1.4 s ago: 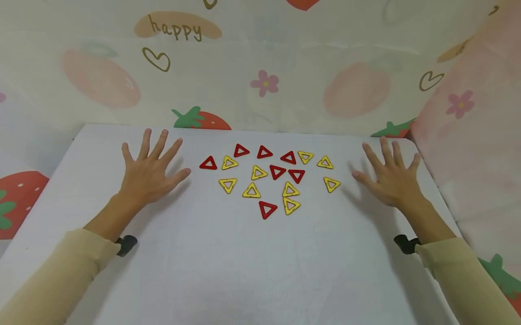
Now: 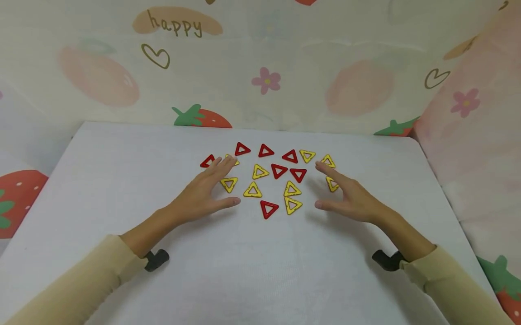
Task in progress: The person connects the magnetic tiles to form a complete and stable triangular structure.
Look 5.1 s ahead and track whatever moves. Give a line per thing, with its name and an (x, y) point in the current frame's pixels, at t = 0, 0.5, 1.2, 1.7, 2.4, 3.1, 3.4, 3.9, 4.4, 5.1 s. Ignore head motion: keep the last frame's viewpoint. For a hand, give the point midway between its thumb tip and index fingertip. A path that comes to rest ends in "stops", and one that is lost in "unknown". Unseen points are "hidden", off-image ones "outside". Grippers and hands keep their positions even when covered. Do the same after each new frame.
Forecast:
yellow and red triangular magnetic tile: (292, 205) (292, 205) (292, 205) (292, 205) (290, 210) (288, 213) (284, 214) stops
left hand: (237, 179) (247, 182) (259, 195) (262, 197) (264, 200) stops
right hand: (309, 182) (301, 190) (293, 197) (289, 198) (285, 201) (283, 205) stops

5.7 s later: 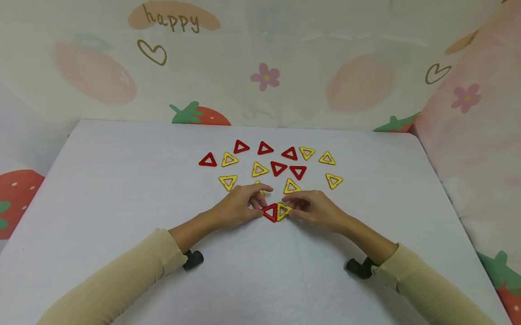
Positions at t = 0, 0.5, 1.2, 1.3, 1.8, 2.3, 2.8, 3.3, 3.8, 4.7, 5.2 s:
left hand: (266, 199) (266, 200) (266, 200) (266, 200) (265, 199) (263, 198) (257, 182) (253, 171) (252, 175) (256, 181) (257, 183)

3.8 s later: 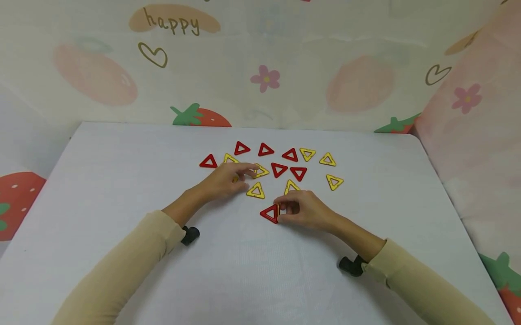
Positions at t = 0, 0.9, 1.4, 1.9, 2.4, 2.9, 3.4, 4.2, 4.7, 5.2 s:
yellow and red triangular magnetic tile: (256, 191) (258, 193) (260, 195) (260, 197) (263, 199) (263, 202) (263, 202) (264, 202) (268, 204) (269, 205)
left hand: (253, 177) (256, 183) (258, 185) (258, 188) (260, 191) (259, 193) (260, 191) (262, 190) (268, 198) (267, 199)

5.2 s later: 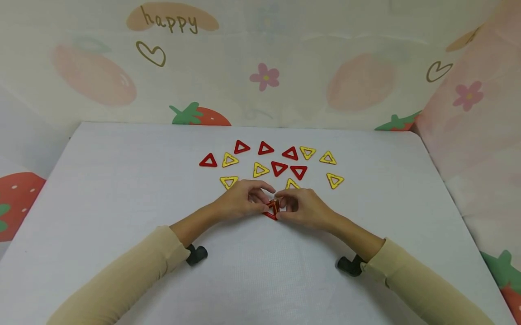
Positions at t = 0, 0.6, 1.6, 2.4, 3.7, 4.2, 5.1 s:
yellow and red triangular magnetic tile: (276, 208) (276, 207) (276, 206) (274, 206) (264, 200) stops
left hand: (268, 198) (266, 198) (264, 200) (266, 201) (258, 205) (257, 205) unknown
right hand: (271, 205) (273, 206) (272, 204) (272, 203) (289, 184) (287, 184) (284, 188)

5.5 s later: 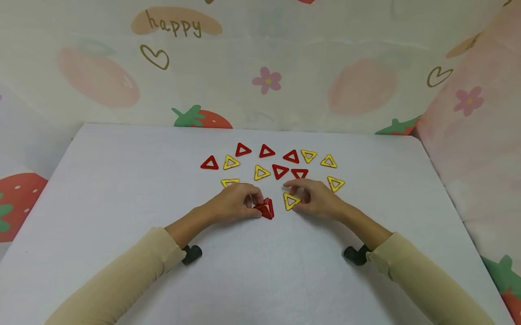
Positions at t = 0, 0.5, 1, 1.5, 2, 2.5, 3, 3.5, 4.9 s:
yellow and red triangular magnetic tile: (291, 201) (287, 205) (283, 208) (280, 208) (280, 208) (279, 208) (280, 208) (279, 207) (271, 207)
right hand: (283, 195) (279, 199) (276, 202) (275, 202) (277, 204) (277, 205) (276, 205) (274, 205) (267, 205)

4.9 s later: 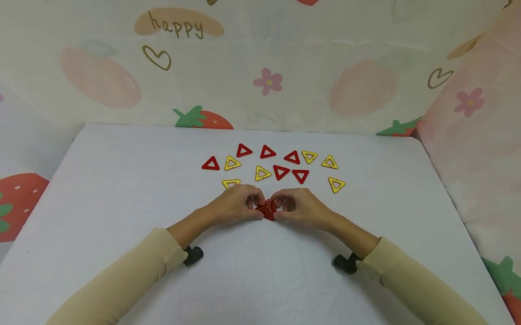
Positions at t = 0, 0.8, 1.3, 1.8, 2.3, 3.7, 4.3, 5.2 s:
red triangular magnetic tile: (268, 212) (268, 213) (269, 213) (271, 221) (276, 225) (272, 239) stops
yellow and red triangular magnetic tile: (267, 203) (268, 204) (268, 204) (270, 212) (275, 216) (271, 230) stops
yellow and red triangular magnetic tile: (265, 211) (266, 212) (266, 212) (268, 221) (273, 225) (269, 239) stops
yellow and red triangular magnetic tile: (273, 208) (274, 208) (275, 209) (277, 216) (281, 222) (277, 236) stops
left hand: (260, 209) (261, 209) (262, 210) (264, 215) (266, 218) (262, 232) (260, 230) (232, 181)
right hand: (268, 206) (265, 206) (265, 208) (270, 213) (273, 217) (270, 231) (271, 228) (271, 179)

